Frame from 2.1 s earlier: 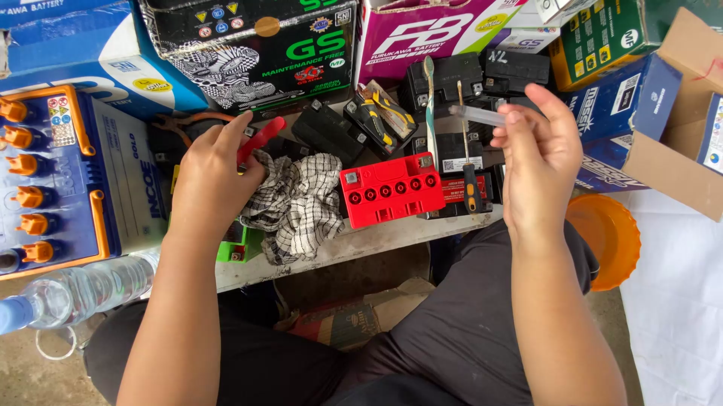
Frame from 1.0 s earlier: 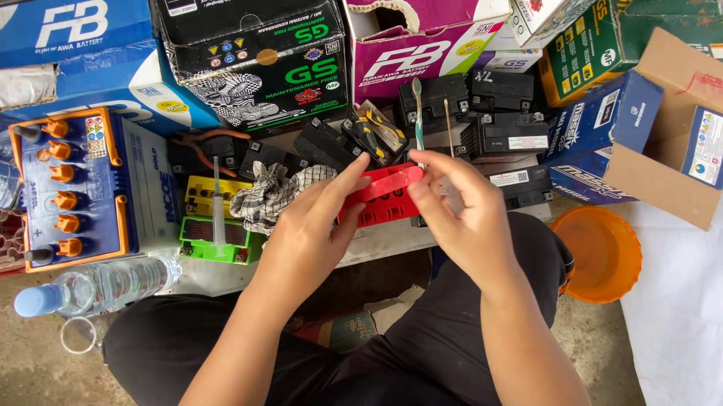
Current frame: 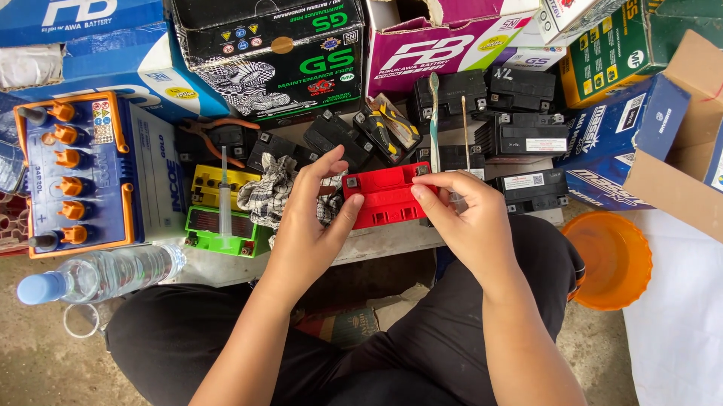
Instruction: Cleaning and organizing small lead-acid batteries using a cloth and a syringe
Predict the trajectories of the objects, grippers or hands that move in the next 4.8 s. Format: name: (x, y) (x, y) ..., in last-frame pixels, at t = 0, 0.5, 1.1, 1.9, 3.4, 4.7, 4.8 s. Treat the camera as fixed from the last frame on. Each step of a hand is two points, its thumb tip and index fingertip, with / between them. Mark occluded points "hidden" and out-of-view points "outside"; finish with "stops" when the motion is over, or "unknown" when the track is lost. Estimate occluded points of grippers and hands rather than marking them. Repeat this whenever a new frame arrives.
short clear syringe: (455, 200) (456, 195) (454, 187) (451, 184) hidden hidden hidden
left hand: (358, 200)/(341, 152) (357, 200)/(337, 152) (372, 190)/(349, 150) (389, 183)/(358, 146) (360, 194)/(351, 158) stops
right hand: (416, 196)/(416, 185) (420, 190)/(419, 185) (415, 182)/(432, 159) (408, 182)/(416, 160) (387, 194)/(416, 168) (378, 199)/(411, 166) (410, 178)/(416, 163)

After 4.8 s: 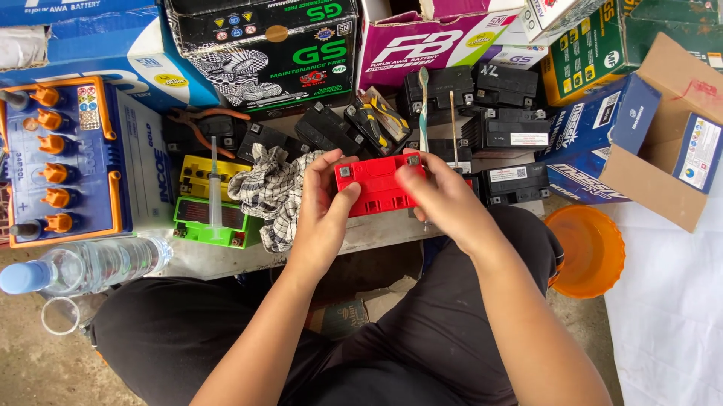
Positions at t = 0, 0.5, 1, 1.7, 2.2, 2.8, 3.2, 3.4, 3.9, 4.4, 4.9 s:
red battery: (381, 185) (382, 183) (383, 185) (381, 184) (379, 179) (383, 182) (383, 216) (376, 240) (369, 241) (372, 233) (374, 231)
red battery cap strip: (381, 184) (382, 181) (382, 183) (381, 184) (379, 178) (382, 181) (383, 215) (375, 240) (367, 241) (372, 233) (372, 232)
checkered cloth: (271, 193) (271, 193) (271, 193) (271, 193) (271, 193) (271, 193) (271, 193) (271, 193) (271, 193) (271, 193) (283, 182)
left hand: (356, 188)/(341, 154) (350, 189)/(340, 152) (358, 188)/(340, 151) (373, 186)/(342, 149) (376, 190)/(351, 150) (378, 221)/(355, 155) (372, 258)/(357, 191) (375, 273)/(360, 214) (368, 265)/(353, 218) (369, 286)/(362, 240) (305, 217)/(309, 180)
right hand: (402, 171)/(408, 157) (410, 165)/(404, 153) (395, 177)/(403, 156) (388, 180)/(401, 162) (404, 168)/(404, 155) (398, 213)/(385, 135) (402, 249)/(389, 183) (399, 260)/(381, 208) (391, 258)/(373, 216) (393, 252)/(380, 211) (379, 243)/(364, 223)

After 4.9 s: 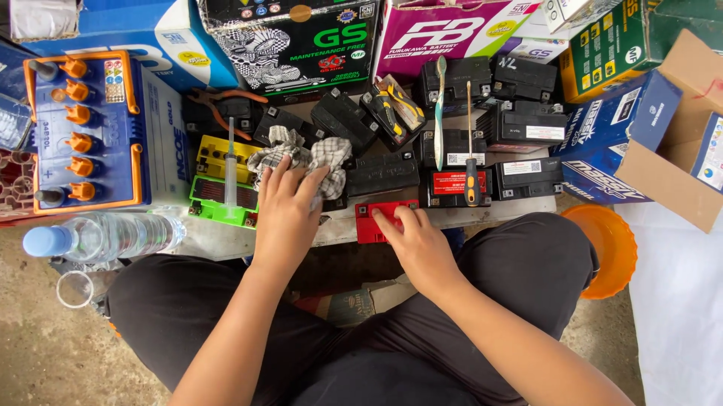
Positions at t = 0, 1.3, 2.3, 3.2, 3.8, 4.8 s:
short clear syringe: hidden (412, 161) (358, 121) (351, 117) stops
checkered cloth: (303, 165) (319, 186) (312, 184) (335, 167) (337, 158) (376, 145)
clear syringe with long nozzle: (230, 175) (230, 175) (230, 175) (230, 175) (197, 164) (192, 164)
left hand: (320, 203)/(327, 166) (338, 221)/(336, 193) (326, 215)/(322, 185) (280, 199)/(271, 165) (222, 204)/(213, 175) (243, 196)/(208, 168)
right hand: (391, 234)/(377, 212) (416, 144)/(415, 122) (363, 134)/(363, 111) (358, 187)/(366, 156) (358, 177)/(371, 144) (406, 156)/(431, 123)

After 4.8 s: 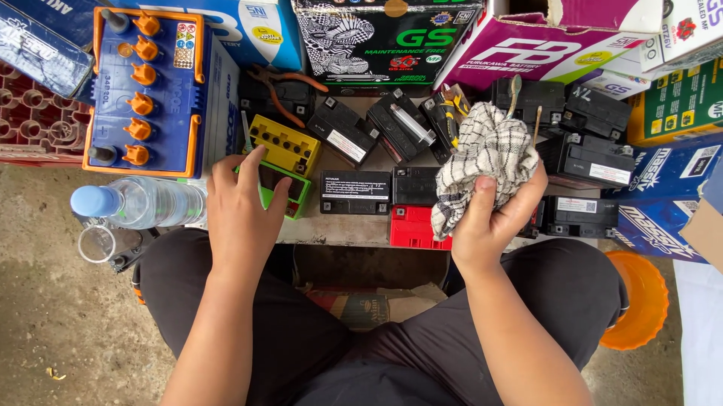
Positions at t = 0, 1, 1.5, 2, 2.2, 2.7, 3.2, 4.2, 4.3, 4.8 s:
checkered cloth: (483, 164) (497, 164) (519, 160) (551, 156) (560, 159) (557, 160) (492, 178) (464, 160) (451, 146) (460, 211)
black battery with white text label: (356, 192) (368, 193) (359, 200) (454, 173) (473, 172) (476, 176) (442, 175) (416, 183) (421, 180) (443, 165)
clear syringe with long nozzle: (247, 141) (257, 173) stops
left hand: (290, 182)/(262, 147) (360, 223)/(375, 157) (353, 228)/(361, 157) (433, 210)/(468, 119) (449, 211)/(494, 116) (450, 212)/(492, 123) (418, 217)/(422, 130) (408, 209)/(421, 140) (408, 207)/(420, 139) (407, 208)/(412, 116)
right hand: (482, 174)/(515, 144) (499, 166)/(526, 146) (528, 154)/(545, 137) (579, 165)/(583, 140) (587, 166)/(595, 133) (579, 165)/(601, 132) (500, 170)/(525, 141) (437, 166)/(448, 135) (410, 172)/(416, 136) (474, 232)/(490, 196)

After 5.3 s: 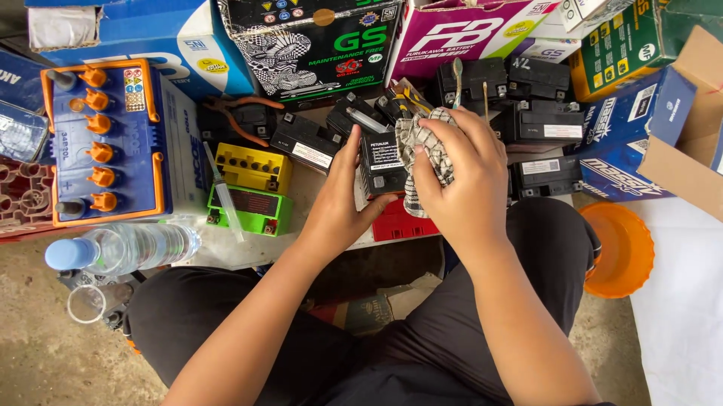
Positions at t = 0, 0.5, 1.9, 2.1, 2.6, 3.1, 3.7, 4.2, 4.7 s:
checkered cloth: (427, 156) (440, 142) (469, 214) (474, 213) (473, 207) (473, 208) (529, 198) (406, 133) (428, 145)
black battery with white text label: (390, 162) (398, 164) (411, 161) (412, 161) (410, 160) (412, 160) (412, 160) (393, 163) (377, 166)
left hand: (394, 199)/(355, 129) (392, 199)/(365, 133) (391, 195)/(359, 145) (391, 196)/(359, 145) (389, 194)/(367, 164) (392, 194)/(377, 161) (359, 195)/(342, 151) (377, 198)/(355, 146) (382, 198)/(360, 142)
right hand: (421, 153)/(426, 123) (438, 127)/(442, 103) (465, 208)/(456, 150) (468, 209)/(456, 149) (470, 207)/(460, 142) (468, 206)/(459, 138) (530, 192)/(552, 131) (358, 153)/(358, 116) (403, 145)/(403, 112)

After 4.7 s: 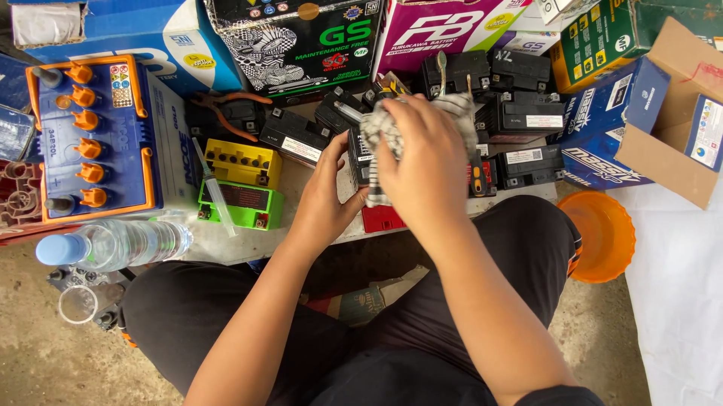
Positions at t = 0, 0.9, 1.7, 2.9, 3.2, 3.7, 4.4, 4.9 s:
checkered cloth: (412, 135) (409, 127) (385, 124) (379, 174) (295, 201) (342, 163) (349, 185) (349, 187)
black battery with white text label: (364, 158) (355, 164) hidden hidden (394, 149) (376, 151) (376, 155) (379, 159)
left hand: (371, 190)/(347, 135) (369, 197)/(347, 135) (368, 193)/(349, 140) (315, 197)/(300, 132) (306, 204)/(273, 151) (335, 173)/(335, 143) (346, 186)/(344, 166) (347, 187)/(341, 166)
right hand: (388, 136)/(388, 103) (367, 145)/(368, 108) (346, 145)/(342, 111) (398, 171)/(412, 116) (311, 254)/(310, 164) (361, 125)/(367, 103) (371, 121)/(371, 107) (358, 147)/(367, 124)

